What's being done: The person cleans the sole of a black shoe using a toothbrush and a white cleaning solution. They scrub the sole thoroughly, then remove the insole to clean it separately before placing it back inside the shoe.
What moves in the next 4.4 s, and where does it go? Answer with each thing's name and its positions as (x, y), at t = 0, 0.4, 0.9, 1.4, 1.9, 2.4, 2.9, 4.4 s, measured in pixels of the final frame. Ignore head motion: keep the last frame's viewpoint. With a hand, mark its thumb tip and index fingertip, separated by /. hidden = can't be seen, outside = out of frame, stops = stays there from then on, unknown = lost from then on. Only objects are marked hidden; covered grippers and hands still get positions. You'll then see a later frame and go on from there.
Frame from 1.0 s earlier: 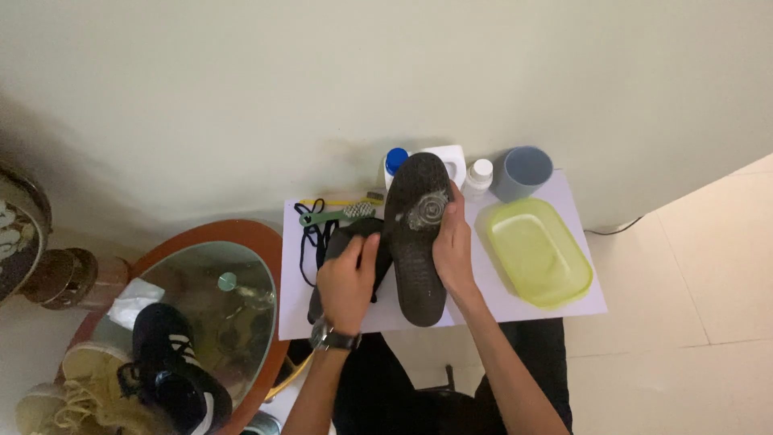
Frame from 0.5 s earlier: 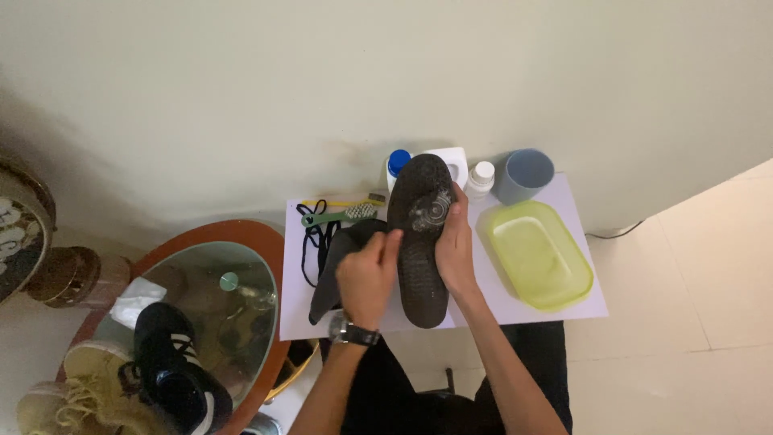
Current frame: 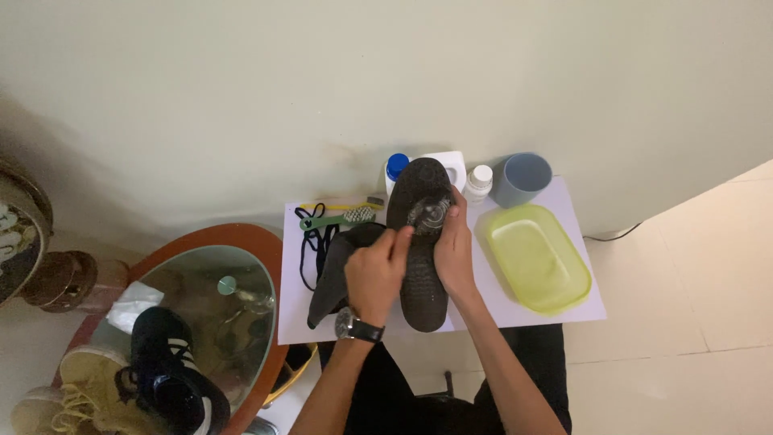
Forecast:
black toothbrush: (413, 224) (407, 213) (400, 229) (373, 236) (379, 218) (376, 237) (369, 243) (388, 251)
left hand: (410, 229)/(396, 260) (401, 214)/(388, 249) (397, 232)/(381, 265) (365, 238)/(353, 275) (374, 223)/(359, 263) (367, 240)/(356, 281) (362, 246)/(351, 284) (380, 256)/(366, 291)

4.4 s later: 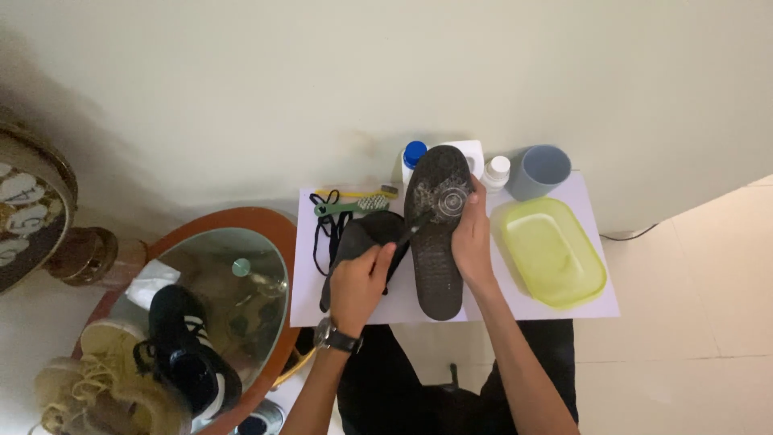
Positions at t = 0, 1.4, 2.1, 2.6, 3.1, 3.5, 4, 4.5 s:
black toothbrush: (400, 240) (399, 218) (400, 247) (400, 216) (398, 214) (398, 263) (397, 260) (384, 280)
left hand: (392, 244)/(377, 279) (391, 222)/(401, 239) (391, 254)/(398, 275) (391, 223)/(401, 244) (390, 220)/(400, 243) (394, 279)/(401, 293) (392, 275)/(398, 291) (376, 274)/(394, 302)

